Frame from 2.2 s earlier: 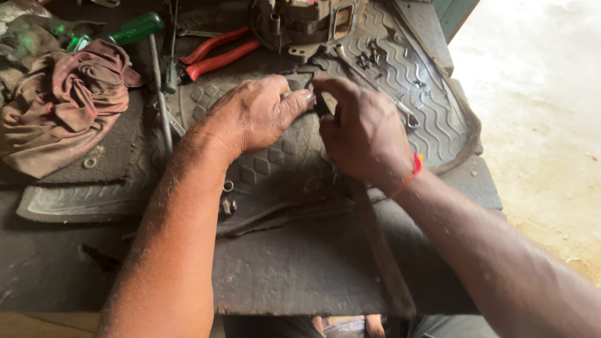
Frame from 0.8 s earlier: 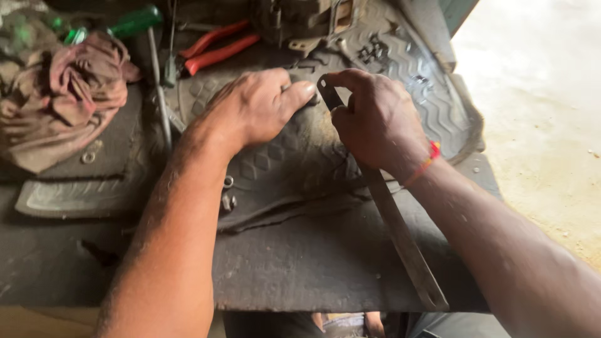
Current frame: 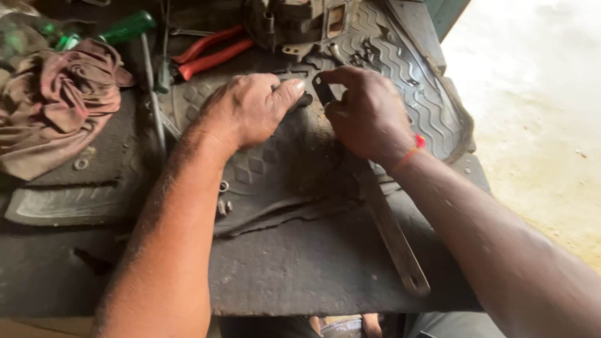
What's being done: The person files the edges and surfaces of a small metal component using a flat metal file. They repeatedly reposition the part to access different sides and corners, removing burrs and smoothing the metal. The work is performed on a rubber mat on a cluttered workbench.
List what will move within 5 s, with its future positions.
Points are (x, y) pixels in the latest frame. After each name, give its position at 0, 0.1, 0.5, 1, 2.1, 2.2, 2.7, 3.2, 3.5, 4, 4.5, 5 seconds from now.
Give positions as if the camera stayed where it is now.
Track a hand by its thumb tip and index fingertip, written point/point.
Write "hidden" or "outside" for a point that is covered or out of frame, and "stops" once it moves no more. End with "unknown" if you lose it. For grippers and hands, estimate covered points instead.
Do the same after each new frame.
long flat metal blade: (370, 184) (368, 194) (385, 177) (386, 177) (373, 178) (388, 193) (385, 203) (370, 170) (367, 171) (375, 191) (371, 169) (363, 164)
small metal flange with pipe spout: (300, 100) (290, 98) (298, 116) (286, 107) (294, 102) (295, 100) (298, 102) (293, 102) (290, 105) (294, 97) stops
left hand: (303, 79)/(280, 96) (295, 72)/(275, 97) (308, 86)/(275, 109) (293, 144)/(285, 87) (310, 126)/(285, 85) (310, 133)/(283, 83) (312, 127)/(281, 91) (312, 124)/(285, 96) (310, 117)/(284, 99) (312, 118)/(278, 100) (311, 115)/(283, 96) (312, 105)/(295, 96)
right hand: (329, 101)/(318, 70) (334, 115)/(324, 86) (361, 96)/(352, 66) (357, 94)/(347, 61) (338, 93)/(326, 62) (343, 103)/(328, 75) (346, 120)/(327, 92) (334, 97)/(319, 66) (330, 97)/(318, 71) (333, 112)/(314, 83) (333, 97)/(323, 67) (328, 95)/(317, 66)

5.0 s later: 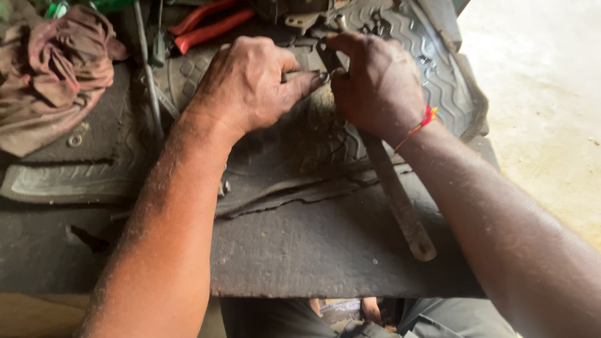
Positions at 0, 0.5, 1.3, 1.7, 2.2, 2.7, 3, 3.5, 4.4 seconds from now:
long flat metal blade: (374, 148) (384, 168) (382, 160) (378, 142) (461, 66) (400, 48) (394, 27) (407, 9) (402, 5)
small metal flange with pipe spout: (302, 77) (302, 67) (307, 71) (286, 80) (289, 75) (300, 76) (316, 83) (315, 88) (316, 92)
left hand: (322, 83)/(304, 74) (313, 70)/(299, 70) (319, 72)/(302, 72) (288, 48)/(274, 58) (292, 90)/(281, 57) (311, 108)/(295, 62) (310, 119)/(303, 58) (320, 124)/(309, 70) (319, 125)/(310, 71)
right hand: (339, 73)/(328, 41) (359, 75)/(339, 37) (350, 71)/(334, 38) (369, 48)/outside (510, 3)/outside (423, 18)/(422, 11) (376, 69)/(383, 55) (354, 58)/(360, 43) (355, 46)/(362, 35)

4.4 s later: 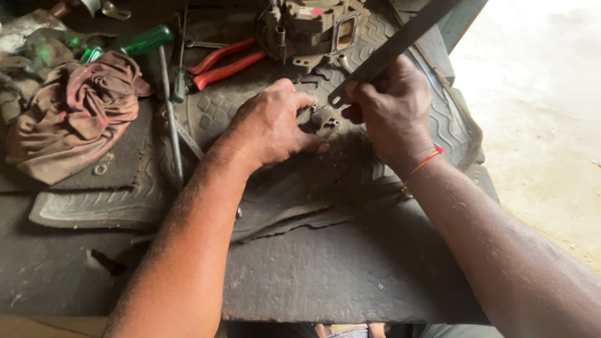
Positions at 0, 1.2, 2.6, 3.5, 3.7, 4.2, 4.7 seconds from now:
long flat metal blade: (394, 47) (378, 55) (383, 57) (418, 61) (428, 63) (411, 57) (435, 72)
left hand: (323, 151)/(314, 103) (326, 153)/(316, 101) (326, 148)/(315, 98) (328, 150)/(317, 98) (322, 155)/(324, 93) (328, 151)/(307, 102) (326, 150)/(308, 105)
right hand: (354, 82)/(360, 72) (346, 88)/(348, 71) (355, 93)/(355, 75) (366, 93)/(377, 80) (376, 86)/(383, 82) (368, 92)/(372, 80) (358, 108)/(363, 94)

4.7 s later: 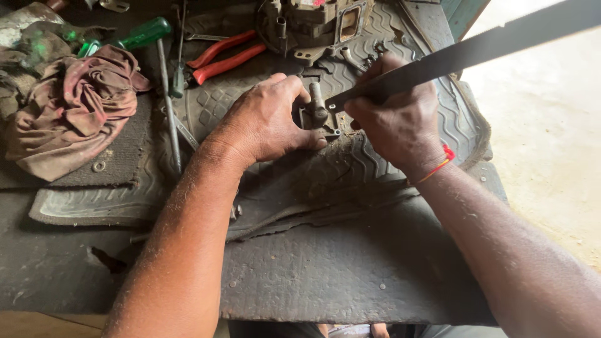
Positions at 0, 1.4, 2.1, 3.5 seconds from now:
long flat metal blade: (432, 66) (424, 71) (427, 73) (418, 110)
right hand: (352, 104)/(358, 90) (337, 99)/(336, 92) (335, 101)/(336, 91) (326, 118)/(323, 110)

